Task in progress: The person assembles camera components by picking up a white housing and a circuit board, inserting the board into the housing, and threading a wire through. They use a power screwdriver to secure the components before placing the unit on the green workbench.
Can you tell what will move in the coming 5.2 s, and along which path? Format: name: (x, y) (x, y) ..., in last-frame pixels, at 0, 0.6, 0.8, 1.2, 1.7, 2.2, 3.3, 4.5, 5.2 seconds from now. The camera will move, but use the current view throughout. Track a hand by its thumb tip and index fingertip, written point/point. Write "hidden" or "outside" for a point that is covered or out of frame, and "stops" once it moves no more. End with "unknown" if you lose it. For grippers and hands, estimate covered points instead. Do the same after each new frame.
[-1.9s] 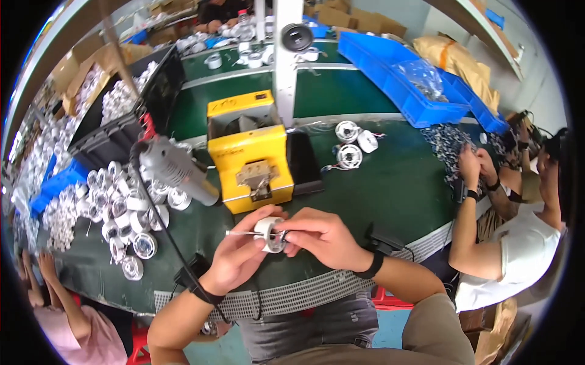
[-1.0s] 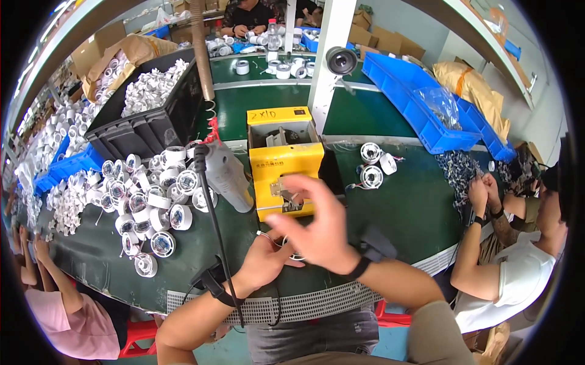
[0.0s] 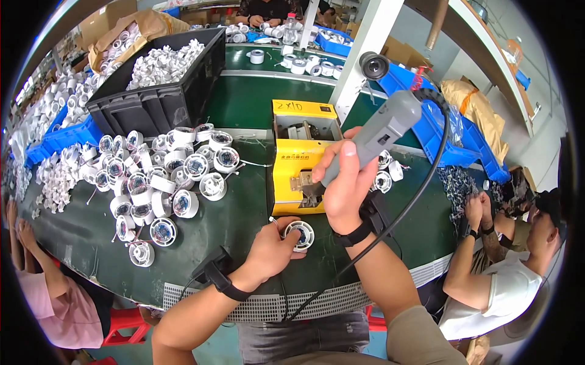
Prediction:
gray power screwdriver: (373, 137) (370, 192) (368, 195) (369, 196) (328, 197) (253, 172) stops
white camera housing with wired board: (299, 235) (299, 235) (298, 236) (299, 235) (284, 242) hidden hidden hidden hidden
white camera housing with wired board: (382, 182) (382, 182) (382, 182) (382, 182) (382, 182) (379, 185) (298, 240) (306, 243) (312, 243)
left hand: (298, 232)/(300, 225) (299, 230)/(301, 224) (298, 231)/(301, 224) (298, 230)/(301, 223) (279, 236)/(283, 226) (208, 196)/(199, 186) (275, 245)/(266, 235) (311, 267)/(307, 219) (285, 228)/(296, 223)
right hand: (351, 144)/(347, 134) (347, 206)/(339, 179) (344, 209)/(338, 180) (346, 210)/(337, 183) (351, 227)/(320, 181) (363, 186)/(371, 173) (296, 225)/(287, 231) (323, 252)/(331, 249) (318, 240)/(317, 229)

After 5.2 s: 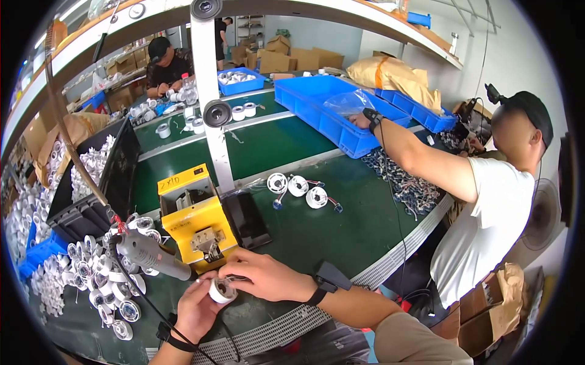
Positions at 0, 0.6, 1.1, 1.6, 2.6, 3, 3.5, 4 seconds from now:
gray power screwdriver: (153, 255) (153, 255) (153, 255) (153, 255) (218, 184) (213, 193) (209, 237) (209, 242)
white camera housing with wired board: (222, 290) (210, 284) (213, 290) (216, 289) (223, 285) stops
left hand: (208, 282)/(218, 275) (201, 285)/(205, 275) (208, 294)/(213, 264) (222, 287)/(221, 267) (221, 281)/(226, 271) (221, 280)/(225, 270) stops
right hand: (234, 285)/(230, 276) (236, 285)/(227, 275) (229, 289)/(224, 281) (218, 273)/(215, 263) (206, 203)/(213, 177) (202, 214)/(207, 189) (211, 257)/(208, 223) (200, 274)/(198, 242)

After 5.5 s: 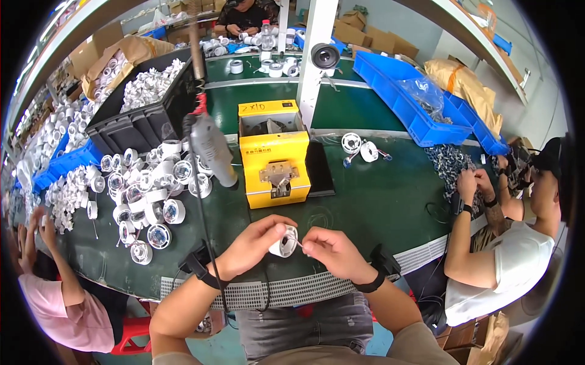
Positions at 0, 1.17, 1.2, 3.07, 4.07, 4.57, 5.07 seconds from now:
gray power screwdriver: (212, 151) (212, 151) (212, 151) (323, 140) (294, 177) (219, 160) (219, 160)
white camera housing with wired board: (283, 241) (290, 232) (292, 233) (280, 225) (263, 225) hidden hidden
white camera housing with wired board: (369, 151) (369, 151) (369, 151) (369, 151) (369, 151) (368, 164) (297, 237)
left hand: (289, 233)/(296, 224) (284, 225)/(297, 207) (284, 226)/(297, 208) (276, 221)/(280, 215) (254, 220)/(258, 212) (238, 239)/(234, 235) (299, 257)/(304, 223)
right hand: (306, 246)/(302, 249) (300, 239)/(299, 228) (300, 240)/(299, 228) (295, 157)/(311, 131) (290, 201)/(288, 171) (362, 176)/(374, 157) (318, 241)/(315, 220)

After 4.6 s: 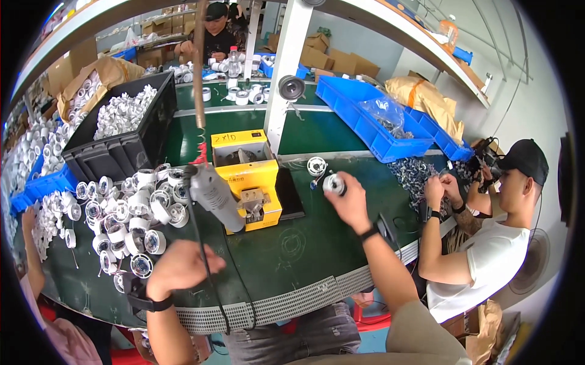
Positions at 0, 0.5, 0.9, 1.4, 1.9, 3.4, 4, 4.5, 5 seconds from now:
gray power screwdriver: (216, 196) (216, 196) (216, 196) (216, 196) (216, 196) (212, 168) (290, 146) (293, 173) (269, 197)
white camera housing with wired board: (334, 184) (273, 258) (263, 266) (265, 260) (258, 251) (253, 261) (253, 249) stops
left hand: (218, 264)/(213, 261) (278, 277)/(278, 244) (261, 257)/(268, 250) (258, 244)/(275, 242) (254, 247)/(259, 227) (256, 245)/(257, 232) (255, 247)/(259, 235) (251, 245)/(256, 236) (250, 244)/(256, 236)
right hand: (328, 197)/(338, 177) (294, 260)/(288, 241) (288, 269)/(287, 270) (273, 270)/(279, 265) (280, 265)/(274, 256) (204, 207)/(222, 166) (271, 159)/(275, 143) (281, 183)/(281, 163) (267, 210)/(267, 187)

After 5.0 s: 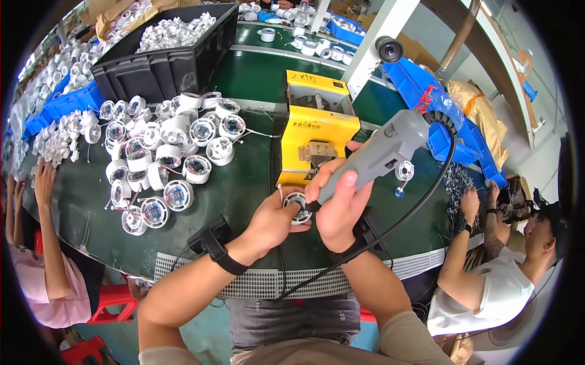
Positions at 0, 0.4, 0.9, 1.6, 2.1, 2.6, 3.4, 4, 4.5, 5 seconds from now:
gray power screwdriver: (377, 156) (373, 163) (292, 122) (292, 122) (292, 122) (292, 122) (292, 122) (292, 122) (412, 119) (396, 112)
white camera housing with wired board: (404, 170) (404, 170) (407, 168) (313, 205) (305, 215) (309, 214) (310, 217) (299, 218) (296, 210) (298, 211)
left hand: (299, 203)/(306, 195) (301, 199)/(307, 193) (209, 156)/(185, 123) (316, 212)/(320, 192) (293, 189)/(310, 198) (303, 197)/(316, 192) (304, 215)/(321, 185) (304, 218)/(310, 201) (299, 206)/(306, 196) (300, 207)/(306, 198)
right hand: (354, 171)/(348, 144) (340, 185)/(332, 154) (394, 164)/(415, 153) (331, 225)/(333, 203) (330, 236)/(334, 233) (327, 227)/(333, 217) (316, 224)/(319, 211) (316, 210)/(318, 186) (350, 128)/(369, 101) (355, 120)/(365, 102)

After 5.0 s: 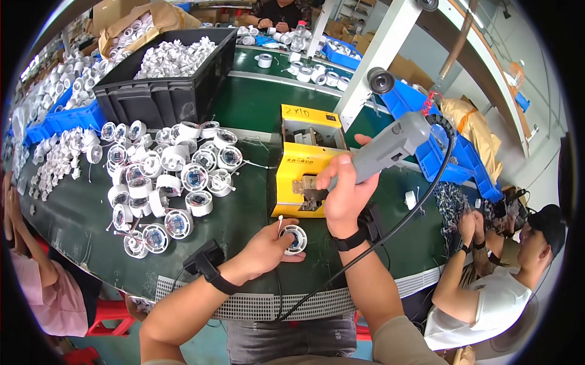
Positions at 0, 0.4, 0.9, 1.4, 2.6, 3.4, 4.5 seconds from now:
gray power screwdriver: (382, 151) (382, 185) (366, 193) (363, 196) (285, 168) stops
white camera housing with wired board: (410, 200) (410, 200) (410, 200) (410, 200) (315, 252) (292, 238) (302, 237)
left hand: (294, 235)/(300, 226) (292, 231)/(299, 223) (292, 230)/(302, 225) (292, 230)/(301, 225) (312, 239)/(322, 232) (285, 216)/(305, 224) (302, 235)/(311, 213)
right hand: (345, 156)/(356, 136) (341, 191)/(351, 166) (322, 205)/(333, 178) (326, 206)/(335, 180) (316, 267)/(329, 231) (321, 243)/(322, 245) (323, 241)/(317, 232)

